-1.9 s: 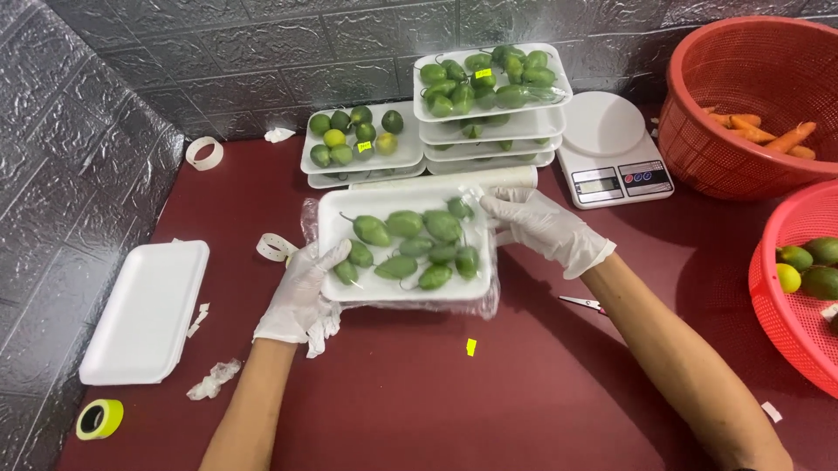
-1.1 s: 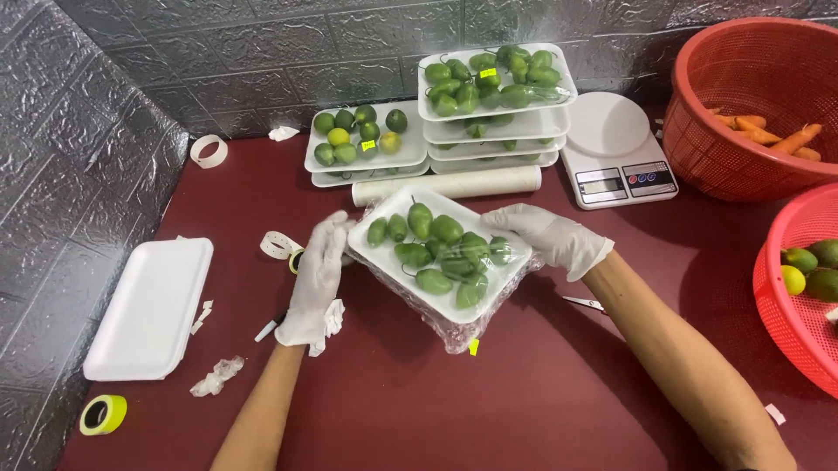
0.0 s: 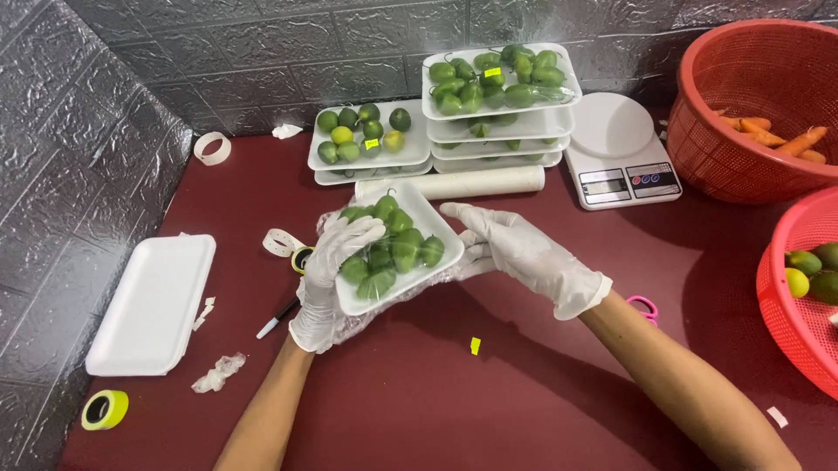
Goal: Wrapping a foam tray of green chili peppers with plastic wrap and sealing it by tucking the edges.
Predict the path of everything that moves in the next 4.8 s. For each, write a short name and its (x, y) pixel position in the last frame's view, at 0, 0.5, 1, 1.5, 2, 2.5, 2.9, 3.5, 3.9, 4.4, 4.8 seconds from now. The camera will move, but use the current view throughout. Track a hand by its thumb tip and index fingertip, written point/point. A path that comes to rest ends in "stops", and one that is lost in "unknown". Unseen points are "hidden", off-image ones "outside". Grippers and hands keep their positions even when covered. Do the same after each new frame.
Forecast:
plastic-wrapped white foam tray of green chili peppers: (392, 247) (390, 244) (389, 247) (391, 248) (397, 252) (401, 257) (398, 253) (386, 237) (394, 242) (411, 253) (414, 257)
left hand: (383, 264)/(377, 230) (370, 249)/(375, 229) (393, 270)/(374, 232) (399, 271)/(381, 232) (403, 271)/(385, 233) (402, 276)/(385, 236) (406, 274)/(388, 234) (399, 256)/(379, 224) (387, 253)/(380, 226) (395, 272)/(380, 242) (414, 277)/(394, 248)
right hand: (455, 208)/(438, 212) (448, 238)/(444, 225) (438, 262)/(437, 215) (434, 270)/(434, 226) (448, 261)/(459, 252) (450, 253)/(451, 235) (450, 248)/(454, 236) (427, 258)/(420, 278) (431, 256)/(427, 272) (423, 272)/(423, 283) (421, 276)/(485, 209)

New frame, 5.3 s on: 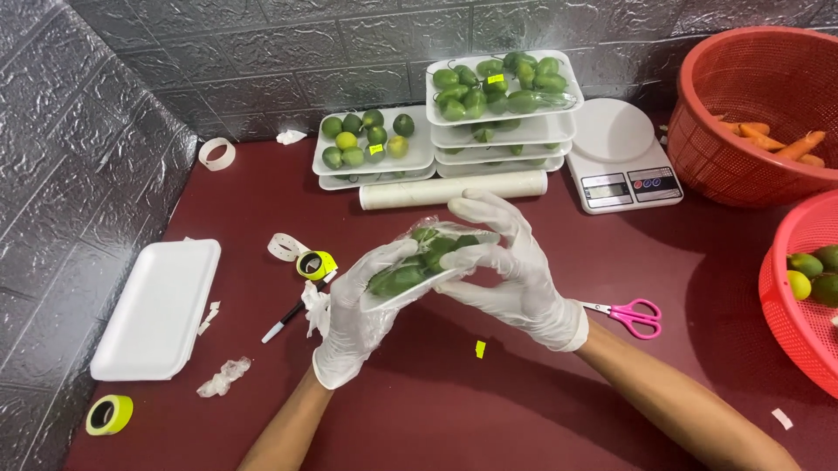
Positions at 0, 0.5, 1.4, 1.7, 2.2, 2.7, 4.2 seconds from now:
plastic-wrapped white foam tray of green chili peppers: (422, 264) (418, 266) (408, 270) (410, 272) (407, 269) (381, 251) (424, 279)
left hand: (432, 288)/(410, 249) (407, 279)/(395, 241) (402, 283)/(404, 249) (415, 289)/(404, 254) (416, 289)/(403, 253) (405, 258)/(393, 247) (412, 292)/(417, 268)
right hand: (434, 281)/(446, 260) (435, 280)/(440, 262) (438, 281)/(434, 270) (429, 288)/(433, 275) (425, 292)/(420, 274) (420, 290)/(402, 306) (411, 303)/(427, 273)

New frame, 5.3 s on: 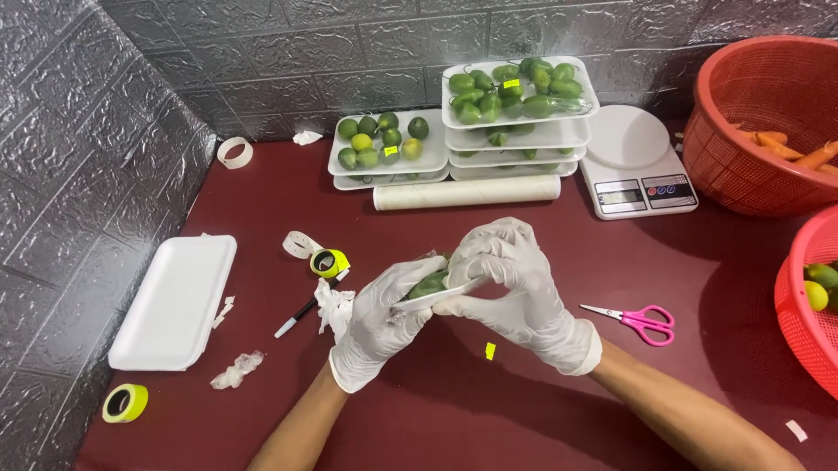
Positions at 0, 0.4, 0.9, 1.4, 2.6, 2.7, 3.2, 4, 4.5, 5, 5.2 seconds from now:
plastic-wrapped white foam tray of green chili peppers: (439, 283) (439, 281) (438, 271) (429, 273) (413, 256) (413, 260) (428, 248) (429, 255) (417, 247) (430, 243) (434, 241)
left hand: (438, 303)/(430, 262) (440, 303)/(433, 259) (429, 281)/(426, 253) (433, 283)/(429, 257) (442, 280)/(451, 264) (445, 280)/(453, 265) (424, 261)/(403, 240) (429, 254)/(429, 251) (432, 251)/(439, 257) (462, 278)/(465, 247) (461, 281)/(468, 252)
right hand: (430, 295)/(455, 293) (439, 291)/(451, 285) (442, 290)/(446, 261) (441, 281)/(439, 270) (439, 280)/(448, 255) (445, 269)/(452, 255) (459, 253)/(467, 236) (446, 265)/(462, 256) (455, 251)/(471, 241) (463, 239)/(487, 233) (461, 241)/(484, 224)

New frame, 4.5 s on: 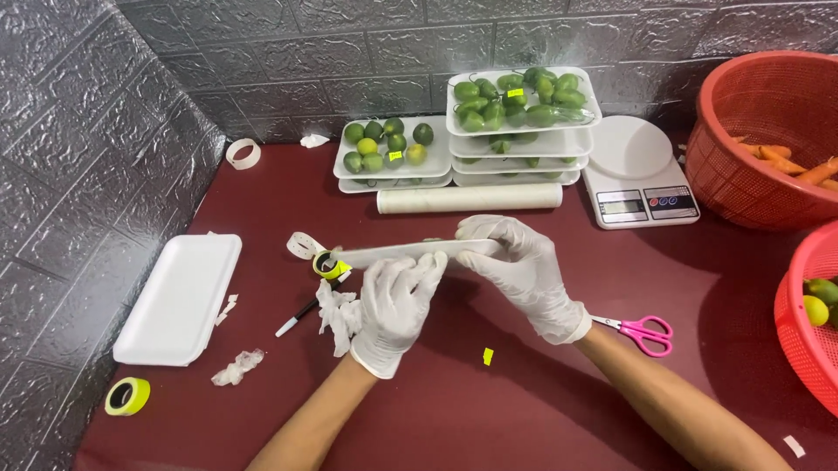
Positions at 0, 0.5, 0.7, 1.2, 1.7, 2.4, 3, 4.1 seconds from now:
plastic-wrapped white foam tray of green chili peppers: (416, 253) (429, 249) (434, 247) (440, 253) (442, 246) (437, 247) (441, 246) (450, 245)
left hand: (431, 257)/(437, 263) (460, 285)/(463, 254) (459, 288)/(467, 259) (447, 279)/(461, 259) (427, 254)/(414, 218) (404, 249)/(397, 230) (413, 238)/(408, 223) (428, 231)/(429, 223)
right hand: (453, 258)/(470, 249) (462, 246)/(485, 240) (460, 248)/(483, 231) (495, 255)/(495, 238) (493, 250)/(493, 221) (464, 236)/(468, 223) (467, 239)/(470, 226) (465, 243)/(469, 225)

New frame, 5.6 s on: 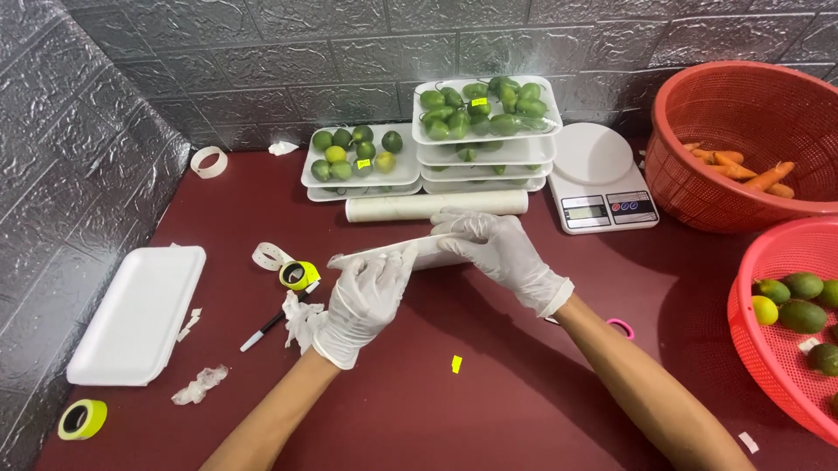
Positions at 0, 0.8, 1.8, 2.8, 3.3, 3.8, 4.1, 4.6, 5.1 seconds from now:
plastic-wrapped white foam tray of green chili peppers: (412, 253) (411, 253) (427, 263) (432, 271) (434, 272) (437, 272) (439, 269) (449, 246) (463, 236)
left hand: (396, 262)/(405, 255) (396, 278)/(422, 253) (391, 273)/(373, 252) (395, 265)/(384, 255) (380, 274)/(380, 286) (367, 281)/(375, 288) (393, 276)/(382, 278) (411, 256)/(395, 231) (471, 216)/(467, 194)
right hand: (427, 245)/(434, 233) (429, 250)/(440, 235) (451, 266)/(454, 232) (434, 263)/(435, 251) (431, 263)/(431, 251) (416, 275)/(414, 255) (418, 268)/(421, 255) (430, 228)/(445, 215) (453, 207)/(457, 198)

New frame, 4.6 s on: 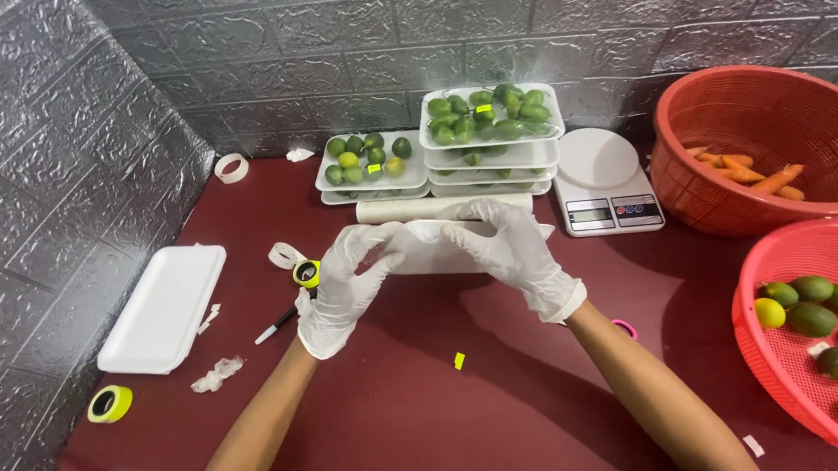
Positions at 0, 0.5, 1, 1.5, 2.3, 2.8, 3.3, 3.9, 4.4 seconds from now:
plastic-wrapped white foam tray of green chili peppers: (445, 247) (456, 236) (464, 225) (466, 223) (475, 218) (462, 225) (466, 223) (470, 223) (488, 218)
left hand: (409, 257)/(393, 233) (462, 217)/(457, 197) (445, 192)/(456, 198) (450, 208)/(448, 215) (455, 197)/(446, 160) (457, 195)/(451, 180) (449, 193)/(443, 197) (452, 185)/(448, 200) (466, 201)/(460, 211)
right hand: (427, 230)/(442, 218) (447, 210)/(452, 201) (456, 197)/(464, 201) (468, 190)/(469, 192) (467, 199)/(478, 189) (448, 206)/(465, 191) (453, 202)/(464, 188) (461, 200)/(471, 187) (473, 190)/(484, 178)

